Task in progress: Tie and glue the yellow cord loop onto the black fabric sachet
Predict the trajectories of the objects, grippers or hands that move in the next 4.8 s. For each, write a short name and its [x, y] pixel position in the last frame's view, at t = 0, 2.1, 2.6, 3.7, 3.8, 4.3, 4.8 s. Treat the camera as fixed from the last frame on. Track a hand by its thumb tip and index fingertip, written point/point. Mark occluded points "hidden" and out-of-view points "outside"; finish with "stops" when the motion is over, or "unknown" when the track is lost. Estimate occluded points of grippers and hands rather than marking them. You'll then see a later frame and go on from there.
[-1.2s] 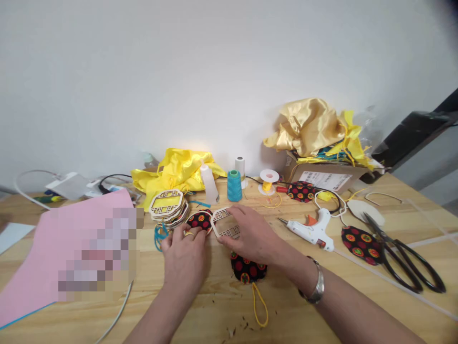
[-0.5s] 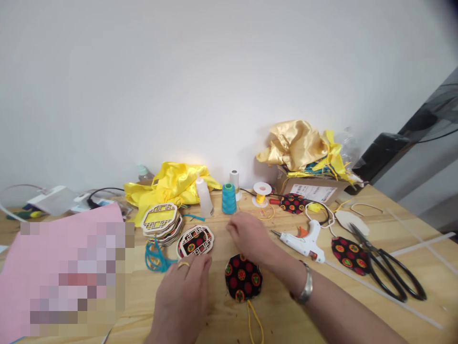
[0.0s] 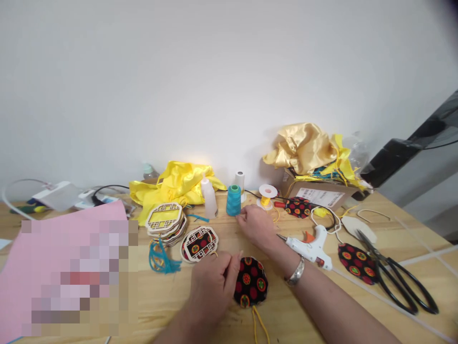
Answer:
teal thread spool: [233, 200] [233, 200] [233, 200] [245, 208] [246, 209] [252, 212] [252, 212]
sewing needle with thin thread: [240, 251] hidden [224, 264] [239, 305] [240, 303] [242, 278] [242, 287]
left hand: [236, 256]/[230, 278] [227, 258]/[259, 299] [220, 258]/[227, 270] [241, 305]/[246, 329] [240, 300]/[246, 326] [246, 281]/[245, 300] [242, 292]/[242, 304]
right hand: [241, 215]/[241, 216] outside [266, 333]/outside [245, 204]/[241, 194] [247, 206]/[242, 190] [241, 292]/[231, 289] [261, 252]/[269, 262]

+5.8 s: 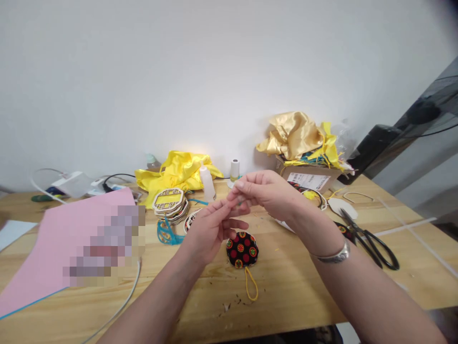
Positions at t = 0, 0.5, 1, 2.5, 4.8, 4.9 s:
large black scissors: [369, 241] [369, 241] [369, 241] [369, 241] hidden [313, 229]
sewing needle with thin thread: [235, 198] [239, 203] [238, 202] [229, 193] [227, 214] [227, 215]
left hand: [237, 203]/[242, 202] [239, 205]/[238, 212] [237, 204]/[237, 212] [228, 198]/[238, 193] [224, 215]/[227, 213] [224, 216]/[227, 214]
right hand: [235, 183]/[232, 197] [249, 166]/[250, 174] [251, 169]/[255, 177] [229, 188]/[234, 199] unknown

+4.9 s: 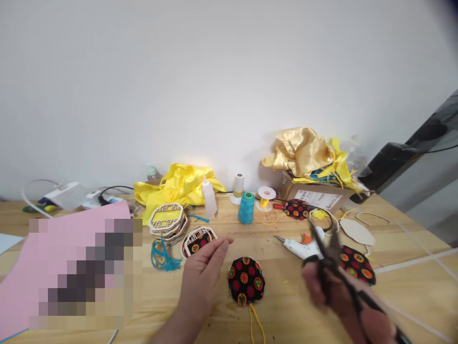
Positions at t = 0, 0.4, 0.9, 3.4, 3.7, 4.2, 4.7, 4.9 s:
large black scissors: [343, 279] [262, 282] [261, 281] [316, 291] stops
sewing needle with thin thread: [231, 240] [231, 240] [230, 241] [233, 246] [237, 243] [235, 260] [240, 250] [239, 246]
left hand: [228, 242]/[231, 238] [229, 244]/[232, 238] [229, 243]/[232, 239] [233, 250]/[238, 246] [232, 247]/[241, 247] [240, 260]/[260, 275] [239, 247]/[244, 250] [237, 244]/[243, 246]
right hand: [346, 293]/[286, 286] [278, 280]/[239, 312] [276, 278]/[240, 310] [231, 243]/[229, 243] [244, 215]/[249, 224] [252, 256]/[245, 271] [250, 319]/[252, 333] [250, 322]/[250, 335]

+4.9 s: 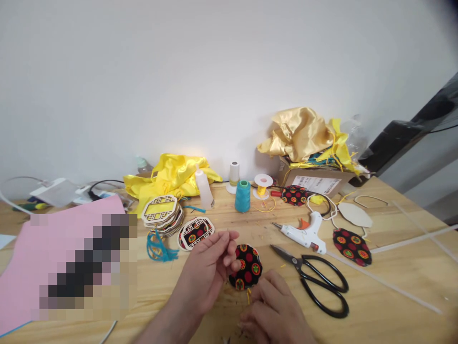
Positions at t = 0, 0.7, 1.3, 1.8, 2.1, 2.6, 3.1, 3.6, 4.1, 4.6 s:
sewing needle with thin thread: [234, 236] [231, 233] [226, 232] [230, 235] [230, 235] [228, 237] [241, 251] [241, 261] [237, 259] [233, 253]
left hand: [231, 234]/[237, 236] [229, 230]/[235, 232] [227, 231]/[234, 238] [230, 235]/[236, 242] [230, 235]/[235, 243] [226, 235]/[233, 243] [242, 255]/[244, 275] [243, 266]/[245, 278] [236, 258]/[241, 263] [230, 252]/[236, 252]
right hand: [245, 309]/[246, 321] [234, 325]/[248, 329] [240, 229]/[229, 211] [237, 173]/[234, 175] [249, 142]/[249, 151] [282, 220]/[271, 214] [242, 250]/[235, 238] [243, 259]/[244, 268] [322, 272]/[311, 262] [331, 294]/[313, 277]

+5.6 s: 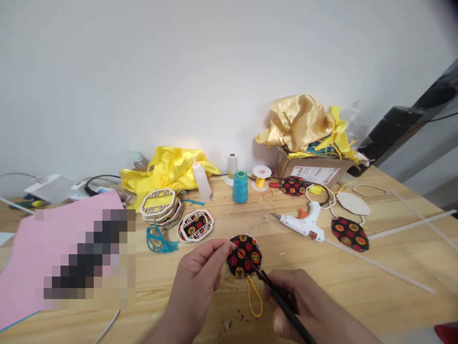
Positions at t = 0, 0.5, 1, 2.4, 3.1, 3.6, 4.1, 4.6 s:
large black scissors: [273, 291] [267, 282] [267, 290] [332, 286] stops
sewing needle with thin thread: [232, 244] [233, 249] [232, 247] [231, 257] [230, 251] [190, 234] [218, 238] [225, 238]
left hand: [230, 244]/[236, 246] [237, 249]/[242, 256] [233, 246]/[238, 248] [220, 247]/[244, 237] [233, 258]/[236, 267] [190, 238]/[197, 238] [220, 241]/[225, 243] [228, 239]/[234, 241]
right hand: [271, 324]/[276, 317] [260, 304]/[262, 299] [265, 317]/[273, 324] [235, 261]/[235, 270] [246, 229]/[245, 237] [240, 231]/[242, 237] [246, 224]/[245, 231] [241, 226]/[239, 234]

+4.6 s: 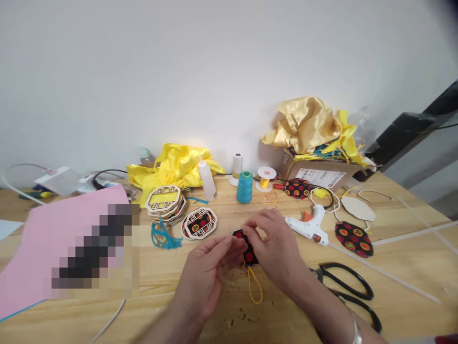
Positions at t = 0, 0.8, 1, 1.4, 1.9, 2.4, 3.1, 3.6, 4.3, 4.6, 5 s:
sewing needle with thin thread: [230, 236] [233, 235] [233, 235] [233, 236] [233, 233] [236, 245] [262, 230] [250, 228] [237, 246] stops
left hand: [233, 238]/[239, 240] [235, 237]/[241, 238] [236, 238]/[241, 238] [239, 239]/[242, 239] [235, 236]/[242, 235] [244, 246]/[253, 247] [237, 246]/[244, 245] [242, 255]/[257, 274] [240, 248]/[246, 252] [237, 246]/[243, 248] [237, 248]/[242, 254]
right hand: [246, 226]/[244, 233] [244, 259]/[242, 267] [244, 260]/[243, 267] [244, 262]/[242, 268] [267, 239]/[258, 241] [238, 245]/[231, 243] [285, 215]/[281, 225] [261, 228]/[259, 237] [239, 325]/outside outside unknown

